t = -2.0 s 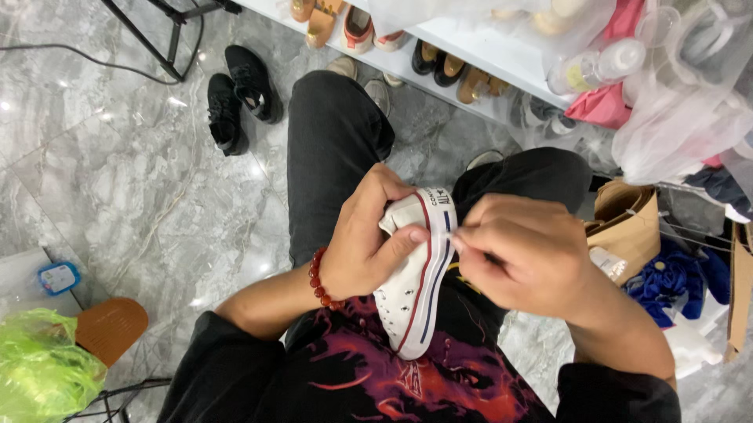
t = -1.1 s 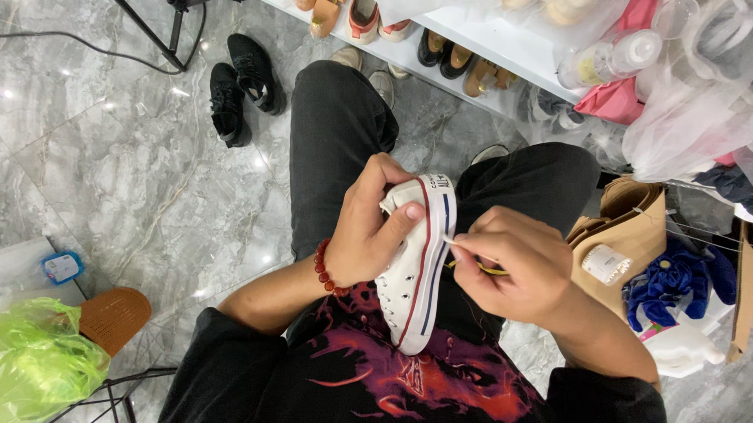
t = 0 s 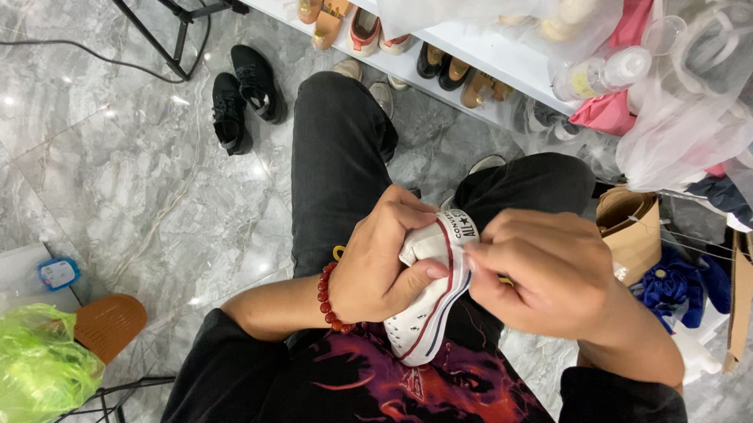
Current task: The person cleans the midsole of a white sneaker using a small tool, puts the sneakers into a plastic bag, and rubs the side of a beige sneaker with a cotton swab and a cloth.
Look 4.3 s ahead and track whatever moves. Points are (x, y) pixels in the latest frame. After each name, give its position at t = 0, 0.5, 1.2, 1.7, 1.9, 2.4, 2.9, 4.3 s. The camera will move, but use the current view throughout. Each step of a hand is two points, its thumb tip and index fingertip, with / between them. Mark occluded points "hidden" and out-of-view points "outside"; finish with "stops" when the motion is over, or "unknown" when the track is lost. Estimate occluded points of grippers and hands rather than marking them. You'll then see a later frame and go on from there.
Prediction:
white canvas sneaker with red stripe: (428, 288) (421, 275) (415, 269) (409, 269) (409, 268) (409, 265) (409, 262) (413, 276)
cotton swab: (462, 247) (447, 264) (433, 246) (422, 273) (430, 252) (424, 278) (418, 321) (445, 199)
left hand: (445, 275)/(423, 220) (430, 238)/(415, 196) (414, 209)/(406, 189) (407, 191)/(403, 183) (406, 192)/(404, 184) (406, 184)/(402, 183) (407, 181)/(399, 179) (416, 202)/(405, 190)
right hand: (466, 248)/(484, 252) (455, 263)/(467, 268) (448, 247)/(449, 248) (428, 281)/(430, 279) (440, 264)/(435, 259) (432, 291)/(432, 291) (422, 335)/(432, 331) (458, 208)/(461, 207)

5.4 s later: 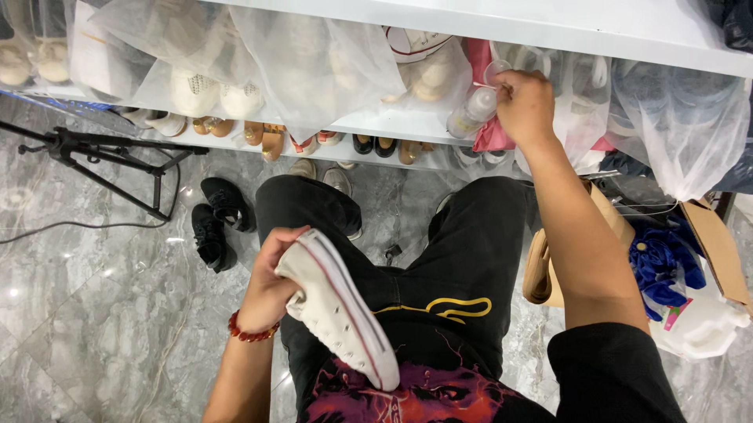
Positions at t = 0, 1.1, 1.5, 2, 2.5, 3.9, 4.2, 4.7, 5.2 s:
white canvas sneaker with red stripe: (339, 308) (409, 242) (417, 244) (416, 203) (387, 222) (383, 219) (409, 229) (412, 236) (462, 268)
cotton swab: (486, 86) (457, 103) stops
small clear plastic bag: hidden hidden hidden hidden hidden (525, 244) (501, 251) (478, 258) (475, 239)
left hand: (308, 280)/(305, 234) (365, 251)/(362, 196) (367, 240)/(405, 225) (387, 263)/(404, 206) (358, 248)/(389, 234) (366, 266)/(389, 234) (400, 276)/(426, 246) (413, 279)/(434, 246) (455, 322)/(474, 277)
right hand: (504, 86)/(498, 77) (441, 286)/(446, 221) (469, 242)/(464, 194) (453, 259)/(459, 239) (479, 285)/(488, 280) (562, 255)/(557, 263) (467, 266)/(462, 270) (473, 305)/(472, 298) (464, 234)/(462, 234)

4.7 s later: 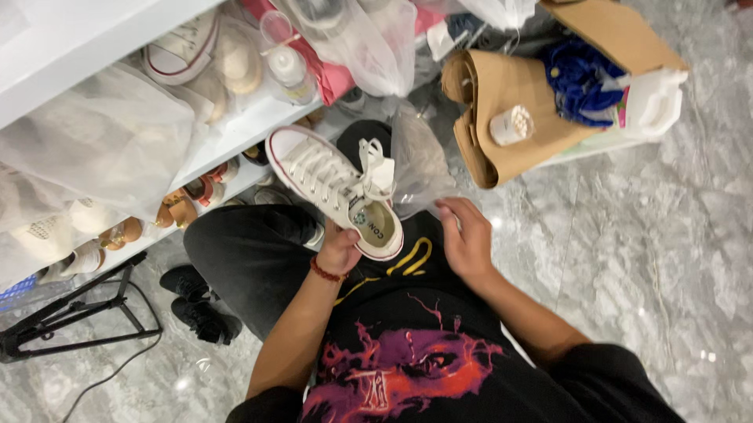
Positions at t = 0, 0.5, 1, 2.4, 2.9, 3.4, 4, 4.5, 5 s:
white canvas sneaker with red stripe: (335, 192) (406, 184) (372, 171) (388, 163) (394, 151) (335, 160) (257, 204) (241, 217) (229, 227)
small clear plastic bag: (420, 162) (431, 135) (461, 177) (480, 194) (485, 180) (461, 126) hidden hidden hidden
small white sachet: hidden hidden hidden hidden hidden hidden (323, 213) (249, 257) (250, 262)
left hand: (358, 232)/(368, 183) (425, 241)/(428, 182) (394, 219)/(399, 168) (414, 203)/(416, 163) (421, 190)/(419, 151) (352, 199)/(351, 158) (302, 244)/(290, 189) (280, 260)/(272, 200) (268, 272)/(257, 201)
right hand: (443, 209)/(440, 203) (418, 139)/(418, 140) (432, 165)/(429, 156) (447, 179)/(446, 165) (460, 167)/(460, 154) (452, 134)/(456, 130) (321, 220)/(311, 206) (293, 262)/(244, 257) (305, 274)/(265, 273)

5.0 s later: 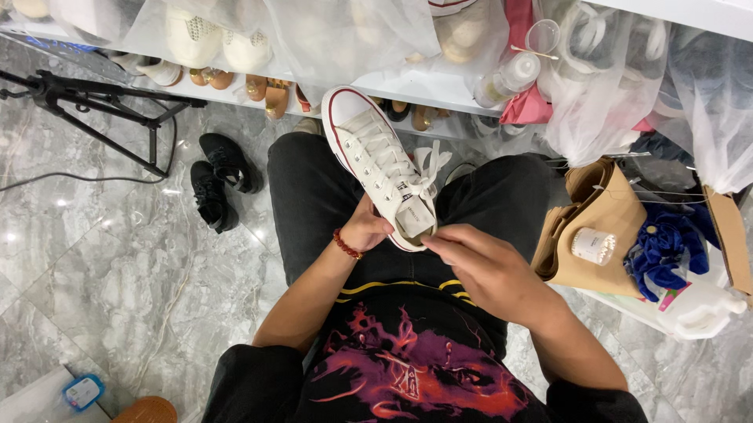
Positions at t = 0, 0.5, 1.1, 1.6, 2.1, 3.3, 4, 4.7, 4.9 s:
white canvas sneaker with red stripe: (379, 167) (350, 182) (356, 185) (335, 185) (369, 179) (631, 160) (348, 198) (356, 185) (358, 183)
white canvas sneaker with red stripe: (453, 6) (453, 6) (453, 6) (453, 6) (453, 6) (475, 47) (352, 255) (352, 231) (355, 231)
small white sachet: (413, 217) (381, 223) (390, 225) (385, 211) hidden hidden hidden hidden hidden
left hand: (392, 230)/(407, 163) (365, 234)/(394, 195) (376, 238)/(391, 182) (375, 232)/(385, 174) (408, 229)/(410, 182) (426, 108)/(432, 23) (311, 288)/(325, 229) (295, 185)/(293, 167) (306, 170)/(307, 161)
right hand: (448, 262)/(429, 237) (596, 43)/(603, 14) outside (462, 193)/(469, 183) (443, 235)/(457, 229) (619, 240)/(643, 241) (407, 236)/(408, 224) (404, 239)/(414, 225) (408, 238)/(418, 234)

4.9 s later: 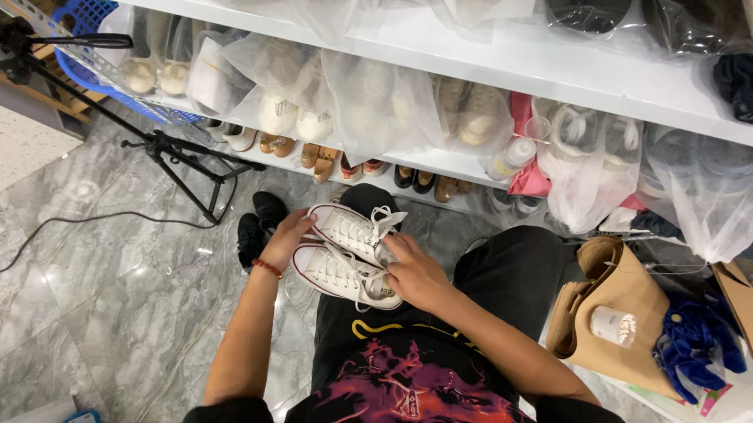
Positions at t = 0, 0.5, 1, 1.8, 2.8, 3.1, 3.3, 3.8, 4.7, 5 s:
white canvas sneaker with red stripe: (353, 231) (358, 233) (493, 237) (473, 258) (502, 264) (478, 272) (477, 275) (474, 266) (489, 262) (468, 282)
white canvas sneaker with red stripe: (345, 275) (350, 277) (460, 273) (455, 312) (480, 307) (459, 313) (461, 315) (458, 310) (469, 307) (470, 340)
translucent white shoe bag: (376, 106) (376, 106) (376, 106) (393, 97) (324, 255) (328, 274) (328, 271) (197, 186) (292, 266) (315, 268)
left hand: (312, 217)/(314, 212) (324, 216)/(323, 218) (388, 156)/(389, 121) (370, 120)/(369, 117) (266, 255)/(262, 238) (305, 189)/(298, 180) (298, 191)/(295, 191) (37, 145)/(52, 144) (347, 291)/(329, 268) (330, 297)/(334, 282)
right hand: (389, 281)/(399, 280) (392, 274)/(390, 267) (507, 297)/(504, 282) (523, 327)/(513, 308) (539, 325)/(531, 309) (517, 329)/(505, 310) (517, 332)/(508, 314) (516, 321)/(506, 306) (527, 324)/(517, 306) (534, 338)/(511, 315)

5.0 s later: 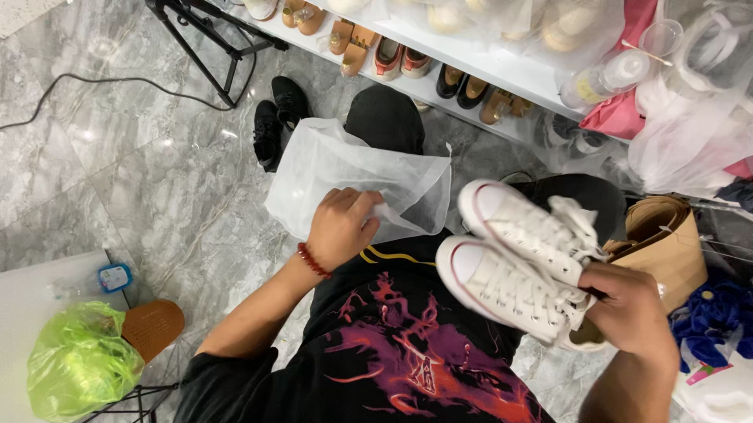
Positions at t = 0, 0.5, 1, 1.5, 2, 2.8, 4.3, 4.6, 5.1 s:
white canvas sneaker with red stripe: (529, 229) (478, 222) (476, 212) (472, 232) (463, 190) (518, 93) (504, 135) (438, 97) (546, 52)
white canvas sneaker with red stripe: (518, 291) (509, 280) (505, 271) (511, 296) (483, 246) (454, 151) (455, 173) (440, 187) (467, 95)
translucent white shoe bag: (359, 182) (369, 178) (363, 176) (368, 173) (356, 176) (468, 94) (488, 157) (479, 162) (515, 44)
left hand: (372, 217)/(379, 202) (370, 218)/(364, 215) (355, 216)/(364, 216) (348, 200)/(363, 189) (381, 250)/(408, 210) (453, 160)/(475, 137) (584, 81)/(580, 64) (646, 134)/(649, 135) (531, 230)/(552, 208)
right hand: (592, 304)/(573, 276) (571, 251)/(542, 239) (566, 245)/(542, 232) (577, 258)/(533, 248) (537, 226)/(525, 215) (512, 186)/(512, 176) (516, 187)/(521, 188) (489, 186)/(491, 173) (488, 145)/(494, 135)

